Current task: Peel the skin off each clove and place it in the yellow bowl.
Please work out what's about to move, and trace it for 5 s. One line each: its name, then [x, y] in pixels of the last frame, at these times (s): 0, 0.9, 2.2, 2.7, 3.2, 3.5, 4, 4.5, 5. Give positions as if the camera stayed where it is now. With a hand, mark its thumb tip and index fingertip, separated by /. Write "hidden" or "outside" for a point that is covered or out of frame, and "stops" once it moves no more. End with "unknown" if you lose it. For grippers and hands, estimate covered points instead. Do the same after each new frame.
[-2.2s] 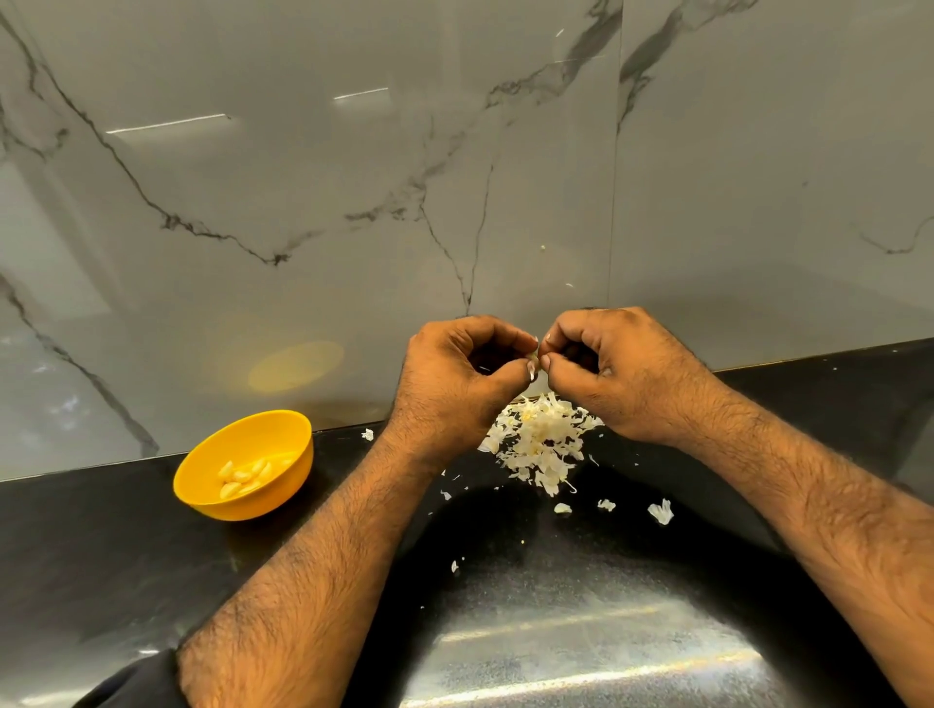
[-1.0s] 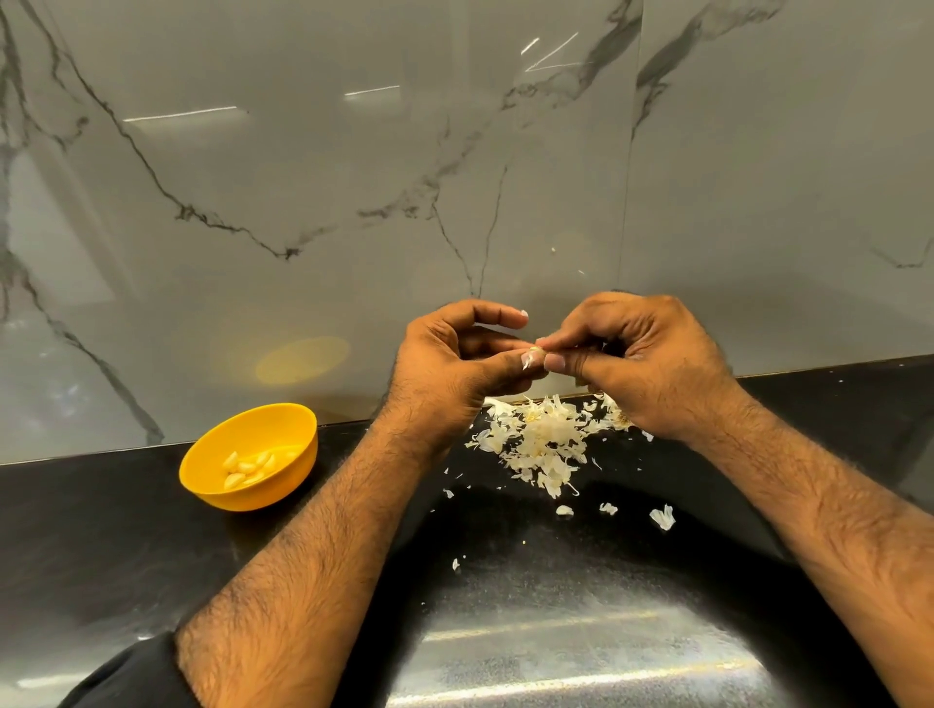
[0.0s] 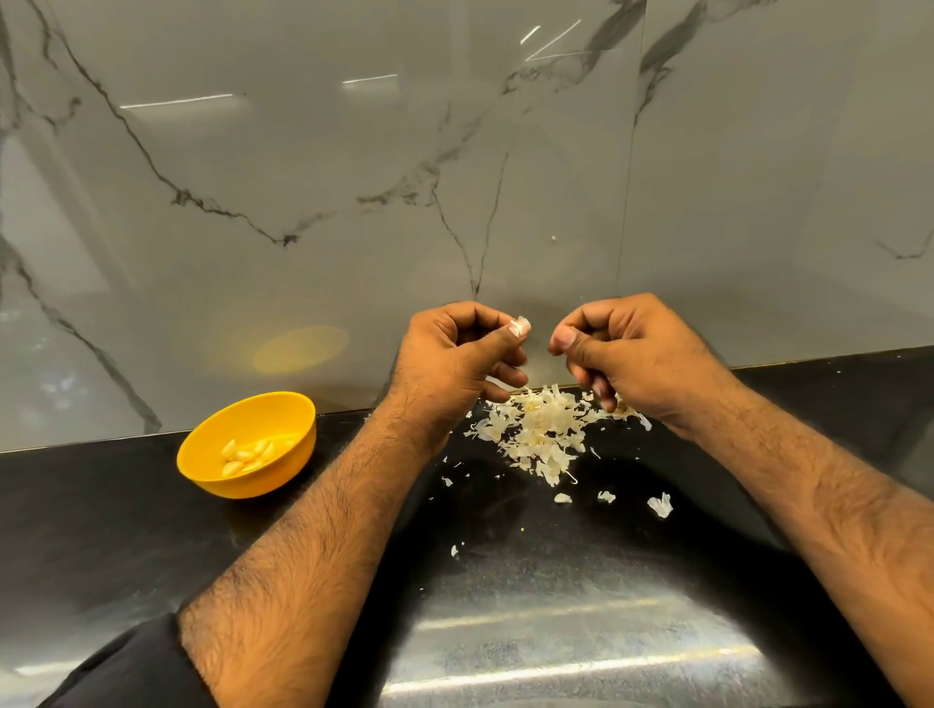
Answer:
left hand: [518, 328]/[512, 339] [470, 286]/[495, 343] [221, 359]/[191, 383] [311, 344]/[306, 356] [550, 374]/[499, 386] [519, 397]/[499, 373] [507, 380]/[488, 382] [495, 443]/[499, 423] [498, 382]/[498, 384]
right hand: [562, 334]/[558, 352] [559, 344]/[561, 367] [275, 399]/[271, 391] [440, 344]/[431, 338] [609, 442]/[604, 428] [557, 442]/[541, 441] [599, 405]/[588, 415] [587, 388]/[579, 394] [519, 487]/[553, 442]

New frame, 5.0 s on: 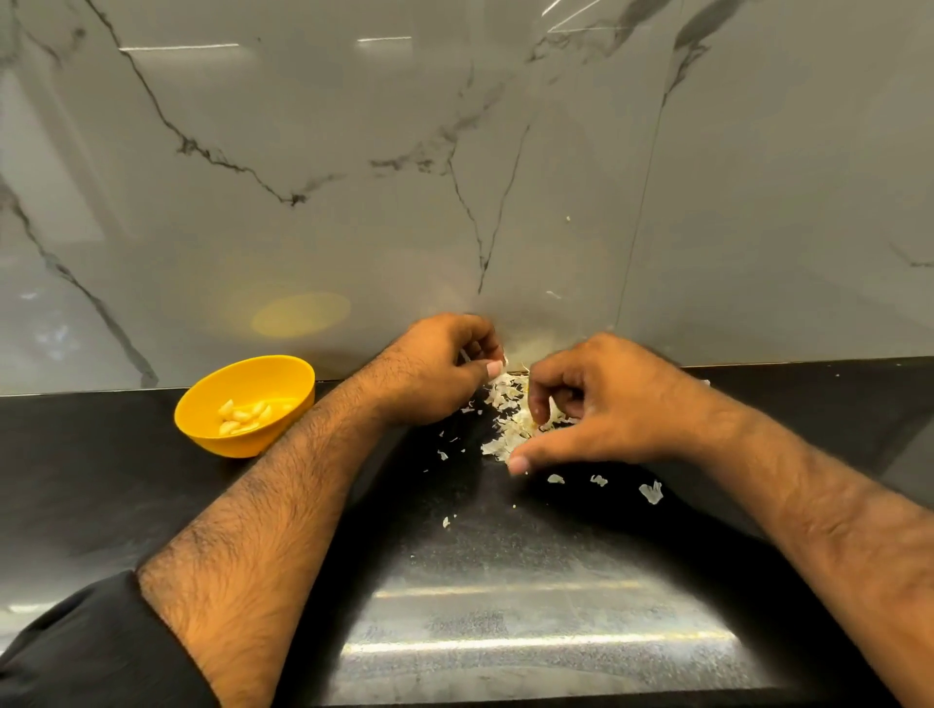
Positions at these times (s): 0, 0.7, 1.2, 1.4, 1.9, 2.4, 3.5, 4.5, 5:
small garlic clove: hidden [521, 341] [542, 339] [554, 330] [564, 342] hidden [525, 321] stops
left hand: [500, 361]/[499, 363] [502, 354]/[503, 348] [523, 354]/[521, 344] [518, 350]/[512, 342] [516, 342]/[510, 342] [486, 309]/[474, 319] [506, 328]/[507, 328] [497, 333]/[495, 336] [513, 325]/[509, 315]
right hand: [514, 466]/[551, 424] [544, 370]/[551, 346] [555, 335]/[552, 331] [570, 324]/[564, 317] [568, 357]/[556, 334] [535, 349]/[534, 361] [540, 335]/[534, 312] [540, 307]/[527, 321] [535, 335]/[536, 340]

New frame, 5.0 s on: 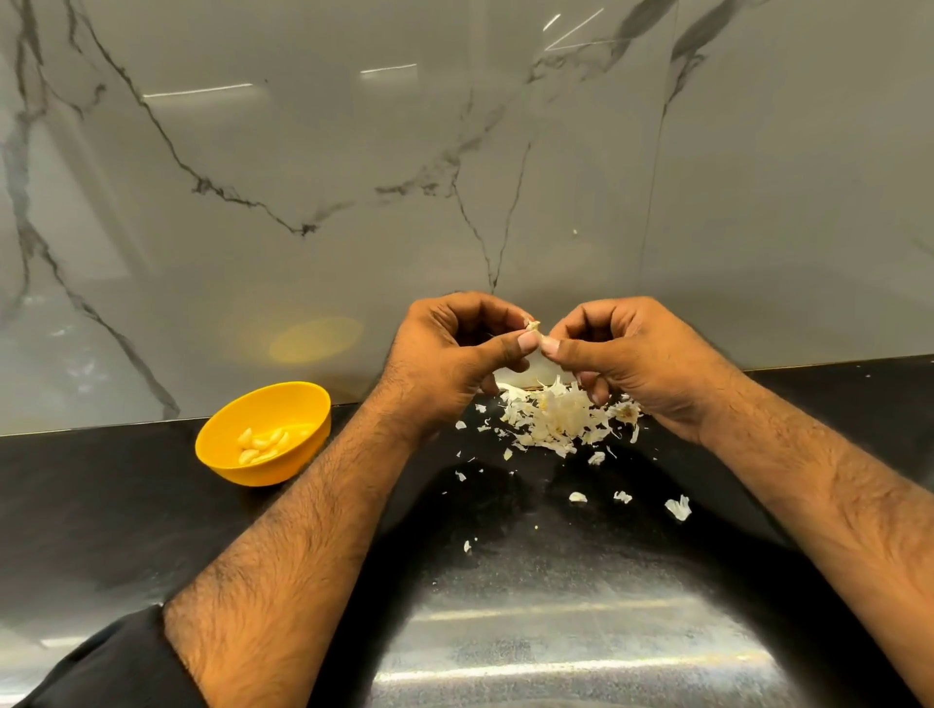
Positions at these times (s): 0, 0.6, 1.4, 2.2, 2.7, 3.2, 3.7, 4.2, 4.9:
small garlic clove: [534, 330] [540, 346] [545, 349] [550, 346] [538, 339] [531, 329] [545, 338] stops
left hand: [525, 340]/[521, 331] [533, 357]/[530, 340] [535, 356]/[533, 344] [534, 348]/[534, 344] [530, 355]/[528, 341] [527, 347]/[517, 330] [535, 356]/[530, 338] [532, 353]/[531, 343] [536, 353]/[538, 340]
right hand: [548, 350]/[549, 355] [552, 347]/[549, 353] [553, 349]/[553, 360] [557, 358]/[559, 372] [558, 363]/[560, 375] [552, 383]/[568, 384] [558, 343]/[554, 340] stops

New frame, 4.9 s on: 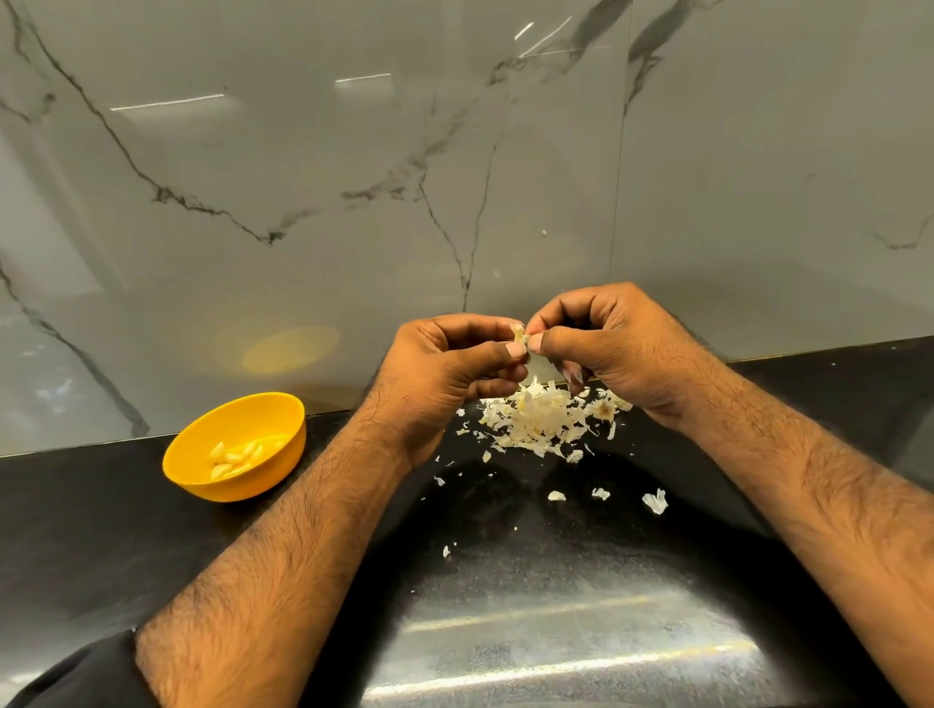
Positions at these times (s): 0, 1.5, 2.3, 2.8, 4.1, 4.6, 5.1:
small garlic clove: [520, 336] [516, 346] [521, 346] [538, 324] [522, 348] [539, 343] [537, 338]
left hand: [510, 354]/[512, 341] [509, 348]/[503, 361] [513, 342]/[512, 357] [519, 391]/[510, 384] [503, 349]/[511, 360] [484, 333]/[475, 381] [498, 345]/[489, 350]
right hand: [535, 342]/[530, 346] [523, 331]/[524, 349] [532, 344]/[526, 340] [553, 322]/[536, 322] [536, 351]/[528, 344] [550, 350]/[528, 338] [552, 342]/[537, 331]

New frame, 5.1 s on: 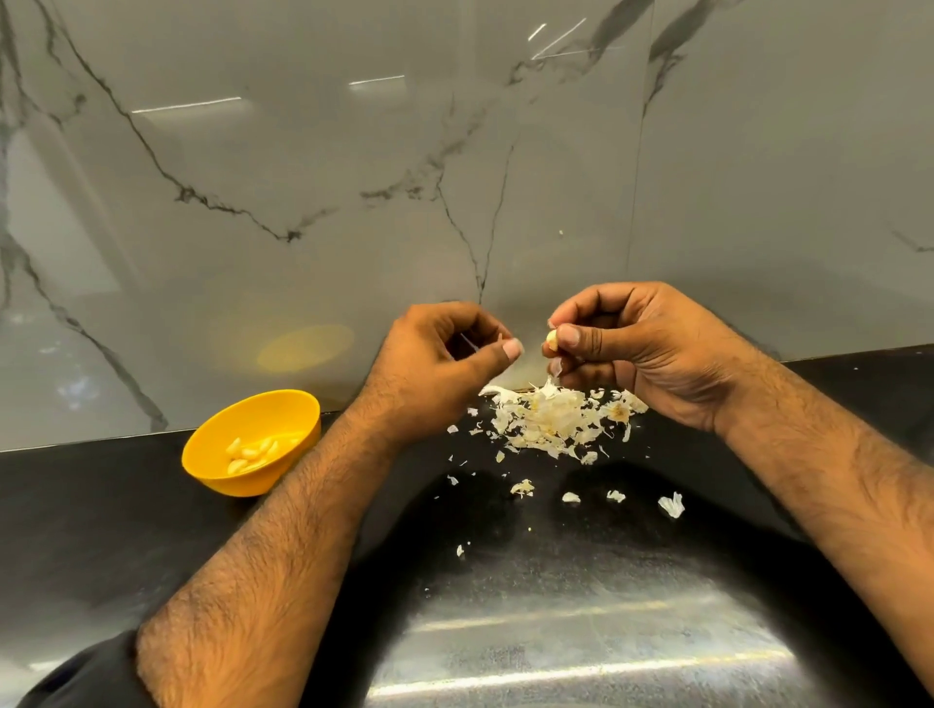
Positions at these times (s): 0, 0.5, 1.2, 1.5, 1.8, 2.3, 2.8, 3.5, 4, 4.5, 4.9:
left hand: [513, 345]/[504, 350] [533, 345]/[528, 340] [530, 340]/[525, 340] [516, 335]/[516, 339] [513, 335]/[515, 323] [529, 338]/[526, 338] [525, 338]/[528, 350] [522, 324]/[528, 341] [521, 326]/[527, 344] [471, 334]/[496, 330] [485, 356]/[487, 362]
right hand: [569, 343]/[553, 332] [559, 347]/[542, 334] [561, 360]/[540, 334] [565, 362]/[542, 335] [564, 355]/[538, 333] [560, 339]/[540, 338] [549, 336]/[542, 336] [545, 323]/[539, 325] [549, 321]/[539, 324] [553, 350]/[528, 327] [532, 366]/[518, 371]

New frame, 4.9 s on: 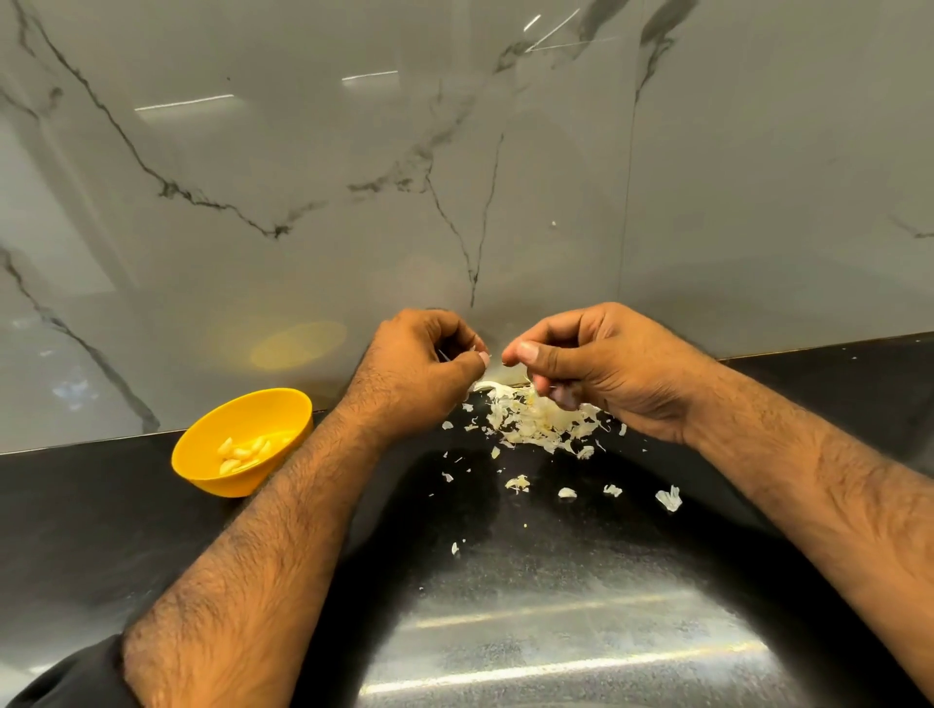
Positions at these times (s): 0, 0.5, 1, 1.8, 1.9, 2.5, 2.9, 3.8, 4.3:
left hand: [479, 351]/[481, 356] [490, 352]/[478, 362] [440, 374]/[429, 372] [163, 422]/[134, 423] [210, 422]/[173, 416] [455, 419]/[461, 399] [460, 414]/[448, 378] [331, 321]/[323, 330] [457, 342]/[445, 351]
right hand: [526, 360]/[512, 366] [517, 379]/[520, 382] [500, 384]/[495, 373] [290, 383]/[305, 375] [326, 382]/[349, 368] [548, 395]/[524, 385] [532, 397]/[533, 379] [402, 428]/[359, 411] [549, 364]/[536, 366]

